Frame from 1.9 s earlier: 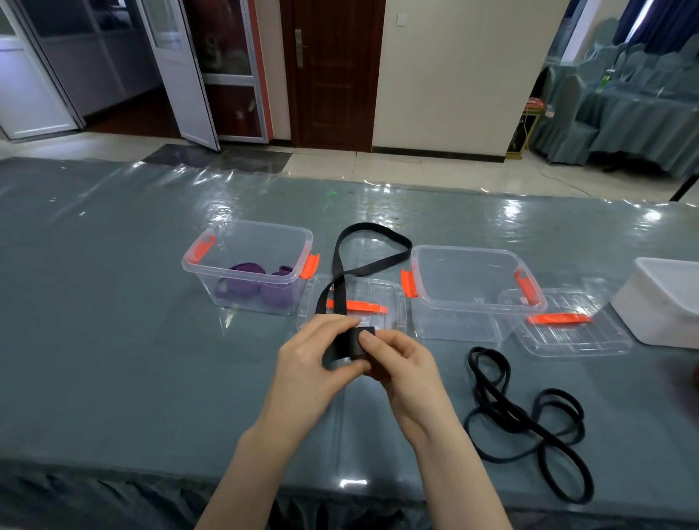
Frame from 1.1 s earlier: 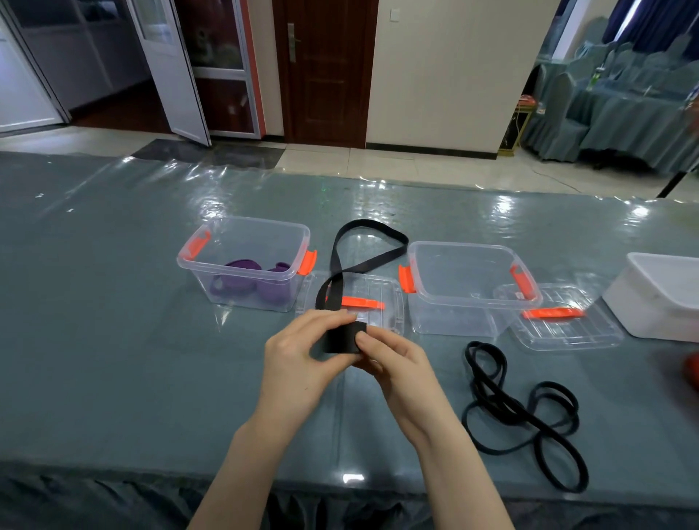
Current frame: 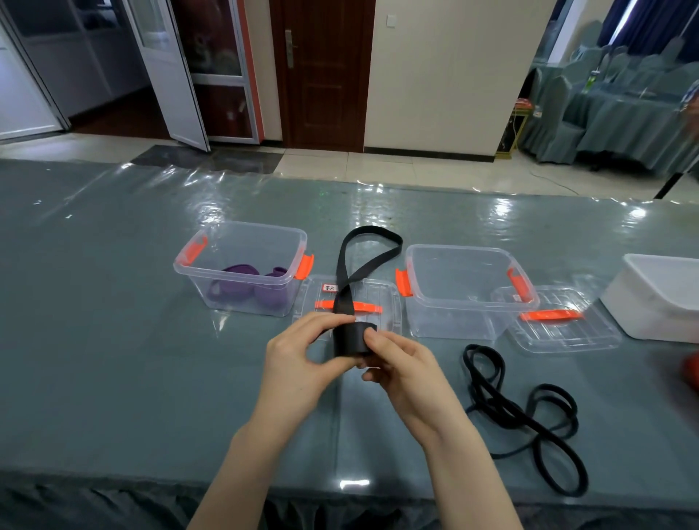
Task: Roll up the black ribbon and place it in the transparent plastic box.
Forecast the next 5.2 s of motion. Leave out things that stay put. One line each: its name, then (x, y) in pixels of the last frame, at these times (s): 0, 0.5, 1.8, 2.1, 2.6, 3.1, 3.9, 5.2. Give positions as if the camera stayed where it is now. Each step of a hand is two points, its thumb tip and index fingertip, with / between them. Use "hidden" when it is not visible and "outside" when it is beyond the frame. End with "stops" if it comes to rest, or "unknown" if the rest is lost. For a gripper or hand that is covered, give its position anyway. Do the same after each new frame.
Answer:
wide black ribbon: (352, 334) (357, 331) (434, 238) (412, 170) (377, 132) (388, 178) (395, 196) (392, 199)
left hand: (363, 355)/(355, 317) (364, 357)/(362, 310) (421, 252)/(424, 223) (407, 190)/(401, 157) (371, 142)/(368, 122) (388, 186)/(385, 161) (390, 205)/(392, 184) (383, 206)/(383, 192)
right hand: (362, 335)/(350, 339) (370, 349)/(360, 308) (441, 246)/(440, 226) (422, 179)/(423, 158) (390, 130)/(384, 119) (398, 175)/(398, 154) (397, 198)/(396, 184) (407, 194)/(396, 192)

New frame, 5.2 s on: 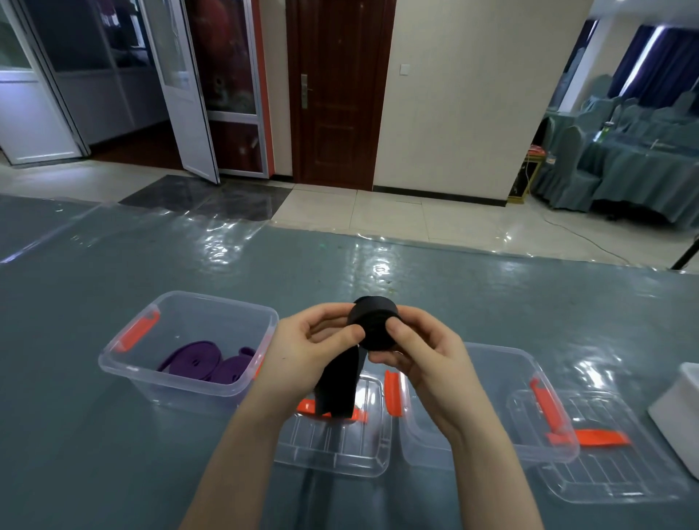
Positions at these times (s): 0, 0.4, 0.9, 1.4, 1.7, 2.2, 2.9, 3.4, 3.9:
wide black ribbon: (371, 325) (391, 265) outside outside outside (419, 209) (392, 344) (387, 352) (358, 427)
left hand: (359, 331)/(360, 310) (351, 287)/(363, 267) (391, 35)/outside outside outside (375, 218)/(388, 192) (377, 350)/(381, 325) (368, 346)/(376, 327) (357, 445)/(364, 403)
right hand: (391, 326)/(378, 314) (409, 264)/(407, 250) outside outside outside (460, 209)/(432, 185) (408, 346)/(407, 323) (408, 356)/(393, 334) (375, 439)/(377, 403)

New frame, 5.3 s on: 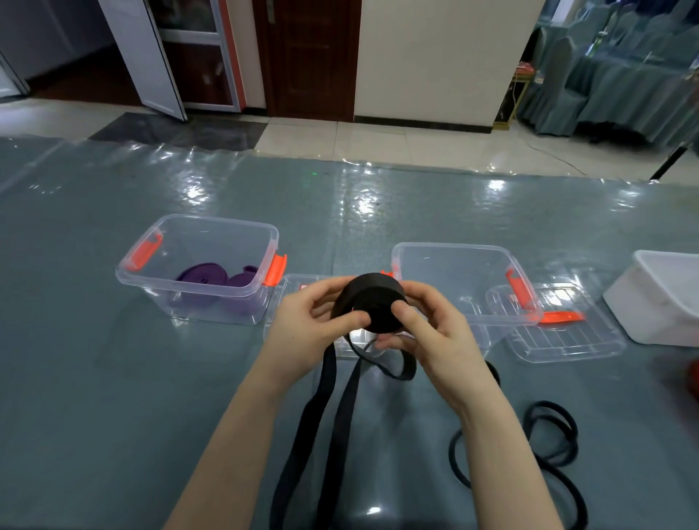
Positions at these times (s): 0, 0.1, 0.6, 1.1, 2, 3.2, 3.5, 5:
wide black ribbon: (371, 304) (372, 307) (376, 305) (371, 313) (378, 315) (386, 306) (382, 328) (366, 313)
left hand: (366, 321)/(366, 282) (364, 323)/(366, 283) (367, 324)/(367, 290) (357, 307)/(368, 285) (374, 323)/(379, 287) (368, 307)/(378, 281) (372, 320)/(380, 295) (353, 314)/(356, 282)
right hand: (393, 306)/(385, 290) (392, 311)/(387, 292) (398, 307)/(398, 289) (387, 310)/(380, 295) (391, 315)/(390, 295) (397, 307)/(397, 291) (390, 315)/(388, 294) (381, 322)/(380, 298)

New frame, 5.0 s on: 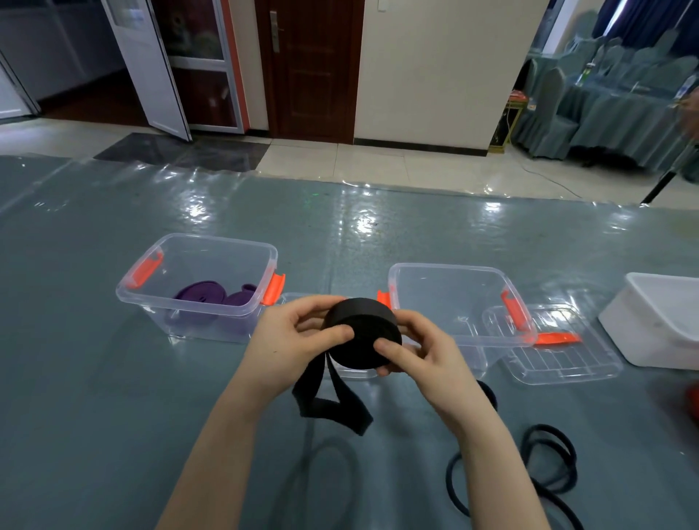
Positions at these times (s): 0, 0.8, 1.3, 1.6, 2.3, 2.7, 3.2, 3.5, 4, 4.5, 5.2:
wide black ribbon: (362, 334) (368, 344) (367, 345) (367, 347) (393, 336) (420, 328) (424, 330) (409, 333) (381, 338) (373, 332) (355, 352)
left hand: (348, 335)/(351, 304) (350, 343)/(355, 310) (346, 324)/(353, 306) (347, 338)/(350, 311) (325, 383)/(341, 363) (316, 396)/(324, 382) (290, 363)/(308, 353) (336, 396)/(331, 361) (356, 333)/(358, 305) (351, 330)/(357, 304) (341, 348)/(342, 320)
right hand: (375, 343)/(375, 320) (375, 347)/(377, 322) (369, 349)/(376, 325) (373, 354)/(379, 326) (412, 321)/(415, 311) (443, 312)/(445, 305) (446, 312)/(450, 307) (425, 319)/(429, 308) (395, 326)/(397, 305) (389, 327)/(389, 310) (375, 351)/(374, 330)

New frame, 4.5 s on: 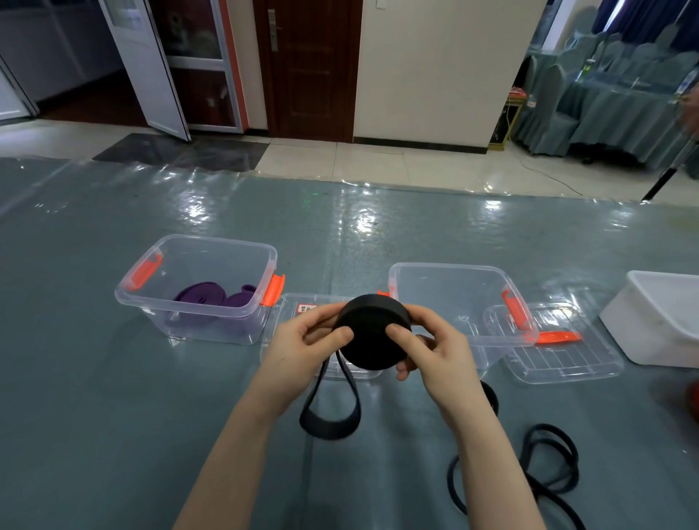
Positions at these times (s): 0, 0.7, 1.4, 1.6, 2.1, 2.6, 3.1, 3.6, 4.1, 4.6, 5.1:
wide black ribbon: (372, 333) (355, 354) (356, 362) (357, 377) (336, 396) (402, 366) (492, 351) (453, 303) (421, 321) stops
left hand: (350, 331)/(356, 305) (341, 350)/(341, 322) (342, 358)/(344, 335) (346, 373)/(352, 347) (320, 381)/(331, 350) (395, 389)/(381, 335) (482, 361)/(474, 324) (458, 309)/(437, 289) (436, 340)/(419, 334) (422, 332)/(412, 331) (466, 344)/(478, 335)
right hand: (388, 329)/(388, 311) (375, 353)/(373, 331) (375, 361)/(377, 343) (367, 366)/(370, 350) (348, 373)/(343, 362) (427, 359)/(415, 377) (512, 360)/(509, 331) (467, 310)/(471, 299) (435, 327)/(427, 312) (436, 322)/(434, 306) (519, 324)/(514, 317)

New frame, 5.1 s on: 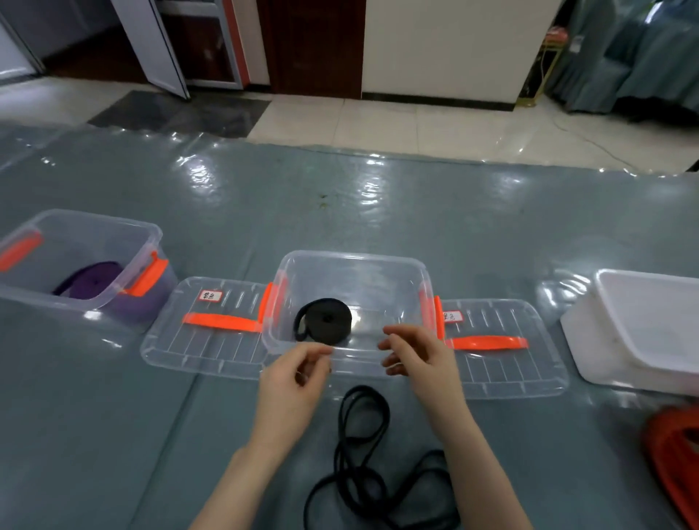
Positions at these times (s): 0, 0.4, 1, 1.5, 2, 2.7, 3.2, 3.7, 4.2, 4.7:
narrow black ribbon: (366, 475) (366, 476) (396, 450) (494, 345) (478, 199) (473, 291) (475, 325) (497, 368) (514, 392) (510, 381)
left hand: (324, 362)/(334, 353) (370, 488)/(340, 453) (382, 486)/(388, 444) (520, 364)/(530, 328) (529, 197)/(518, 173) (531, 295)/(548, 292) (553, 433)/(586, 417) outside outside outside
right hand: (392, 341)/(385, 333) outside/(373, 470) (392, 513)/(405, 462) (517, 390)/(544, 340) (511, 244)/(529, 176) (519, 315)/(521, 280) (530, 431)/(520, 380) outside outside outside

